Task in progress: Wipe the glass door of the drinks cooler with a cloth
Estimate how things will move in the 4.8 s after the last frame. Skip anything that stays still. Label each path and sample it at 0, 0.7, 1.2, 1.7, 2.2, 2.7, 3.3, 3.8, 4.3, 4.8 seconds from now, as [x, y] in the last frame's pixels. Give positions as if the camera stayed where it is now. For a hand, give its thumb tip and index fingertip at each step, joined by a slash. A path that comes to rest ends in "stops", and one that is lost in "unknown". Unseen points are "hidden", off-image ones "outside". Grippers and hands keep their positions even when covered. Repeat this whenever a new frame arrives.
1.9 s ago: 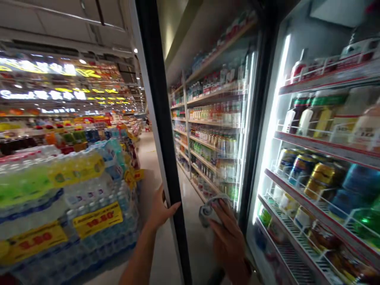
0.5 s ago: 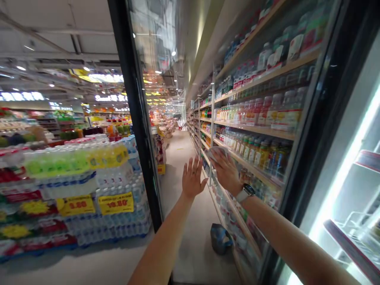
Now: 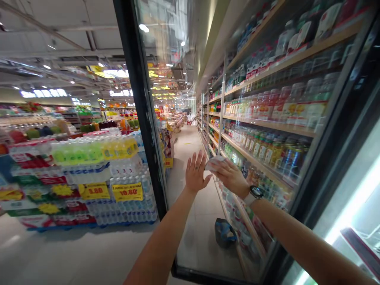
grey-white cleaning cloth: [216, 164] [222, 172] [236, 161] [252, 144] [242, 193] [254, 152] [276, 134] [260, 183] [297, 167] [278, 151]
framed glass cooler door: [229, 131] [229, 133] [228, 129] [229, 129] [229, 130] [226, 129] [225, 131] [223, 131] [222, 126] [220, 126]
left hand: [212, 175]/[205, 155] [212, 174]/[205, 155] [230, 174]/[222, 156] [231, 171]/[224, 154] [231, 171]/[224, 154] [230, 170]/[224, 153] stops
right hand: [218, 173]/[208, 170] [223, 181]/[215, 178] [238, 172]/[228, 167] [254, 156]/[242, 148] [243, 199]/[232, 198] [257, 162]/[244, 154] [275, 148]/[263, 138] [262, 189]/[250, 184] [294, 176]/[287, 163] [270, 164]/[266, 148]

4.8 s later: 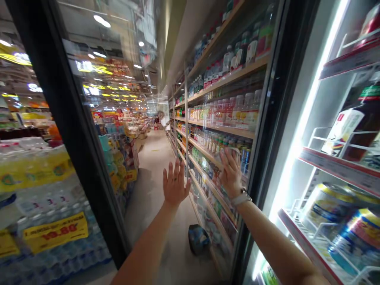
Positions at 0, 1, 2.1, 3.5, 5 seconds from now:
grey-white cleaning cloth: [230, 157] [158, 136] [141, 191] [177, 165] [212, 158]
framed glass cooler door: [177, 135] [181, 137] [155, 137] [170, 137] [181, 140]
left hand: [190, 178]/[183, 164] [146, 181]/[135, 166] [123, 183]/[104, 162] [167, 187]/[154, 170] [191, 191]/[181, 176]
right hand: [226, 169]/[220, 155] [164, 152]/[147, 139] [144, 205]/[128, 202] [183, 175]/[169, 165] [214, 169]/[201, 165]

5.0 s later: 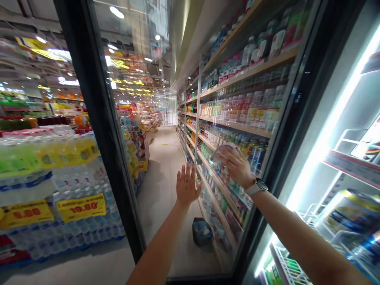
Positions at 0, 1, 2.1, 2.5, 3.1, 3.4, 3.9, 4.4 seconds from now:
grey-white cleaning cloth: [226, 153] [246, 162] [240, 175] [212, 177] [194, 153] [174, 201] [158, 141] [159, 192]
framed glass cooler door: [196, 133] [194, 135] [193, 133] [192, 133] [194, 136] [189, 137] [185, 136] [177, 136]
left hand: [202, 183]/[194, 167] [202, 182]/[195, 167] [202, 182]/[195, 167] [202, 183]/[195, 168] [162, 178]/[149, 163] [162, 180]/[151, 165] [146, 181]/[132, 166] [145, 184]/[133, 165]
right hand: [227, 164]/[214, 158] [241, 171]/[236, 160] [235, 183]/[233, 171] [210, 187]/[201, 177] [195, 166]/[185, 153] [184, 206]/[168, 202] [163, 155]/[147, 141] [161, 201]/[149, 199]

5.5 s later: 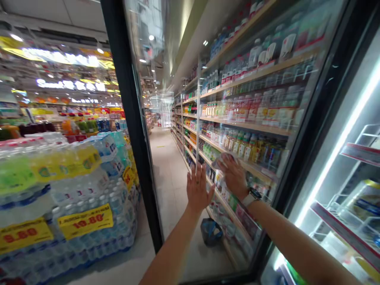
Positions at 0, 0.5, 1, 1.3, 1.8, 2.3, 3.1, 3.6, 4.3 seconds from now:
grey-white cleaning cloth: [224, 162] [232, 155] [233, 188] [262, 148] [255, 195] [274, 171] [272, 197] [265, 172] [238, 170]
framed glass cooler door: [214, 139] [223, 131] [229, 129] [231, 129] [223, 131] [225, 132] [230, 132] [226, 131] [225, 135]
left hand: [211, 184]/[202, 168] [216, 180]/[208, 165] [227, 182]/[218, 168] [226, 181]/[218, 168] [243, 183]/[243, 170] [244, 184]/[245, 171] [245, 183]/[244, 171] [247, 186]/[245, 171] [213, 186]/[209, 172]
right hand: [227, 171]/[216, 162] [235, 167]/[223, 159] [236, 195]/[225, 191] [258, 161]/[250, 150] [255, 202]/[243, 194] [266, 181]/[267, 168] [264, 204]/[267, 193] [258, 180]/[259, 167] [234, 181]/[230, 169]

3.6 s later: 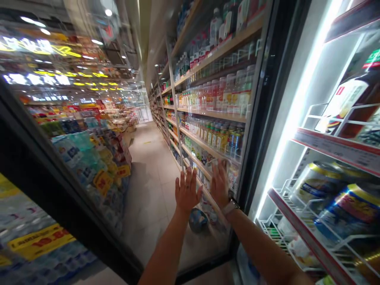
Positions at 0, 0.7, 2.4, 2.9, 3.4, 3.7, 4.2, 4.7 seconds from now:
grey-white cleaning cloth: [220, 169] [185, 172] hidden hidden hidden [266, 177] [289, 181] [322, 181]
framed glass cooler door: [166, 128] [138, 138] hidden hidden outside outside stops
left hand: [201, 186]/[195, 171] [154, 195]/[141, 182] unknown
right hand: [214, 177]/[213, 164] [184, 184]/[173, 172] unknown

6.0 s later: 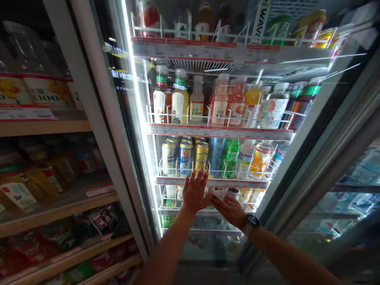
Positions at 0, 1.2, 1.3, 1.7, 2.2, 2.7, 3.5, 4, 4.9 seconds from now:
grey-white cleaning cloth: [218, 196] [266, 144] [273, 142] [258, 194] [308, 136] [275, 184] [200, 197] [176, 137] [168, 149]
left hand: [210, 189]/[205, 173] [246, 184]/[242, 166] [252, 179]/[247, 161] [253, 177]/[248, 160] [253, 178]/[248, 160] [252, 179]/[251, 162] [188, 178]/[180, 162] [163, 177]/[153, 158] [159, 175]/[151, 160]
right hand: [218, 204]/[205, 202] [269, 155]/[258, 146] [276, 154]/[269, 142] [261, 201]/[250, 196] [305, 149]/[307, 130] [269, 193]/[270, 183] [207, 206]/[192, 199] [176, 153]/[163, 135] [173, 162]/[153, 148]

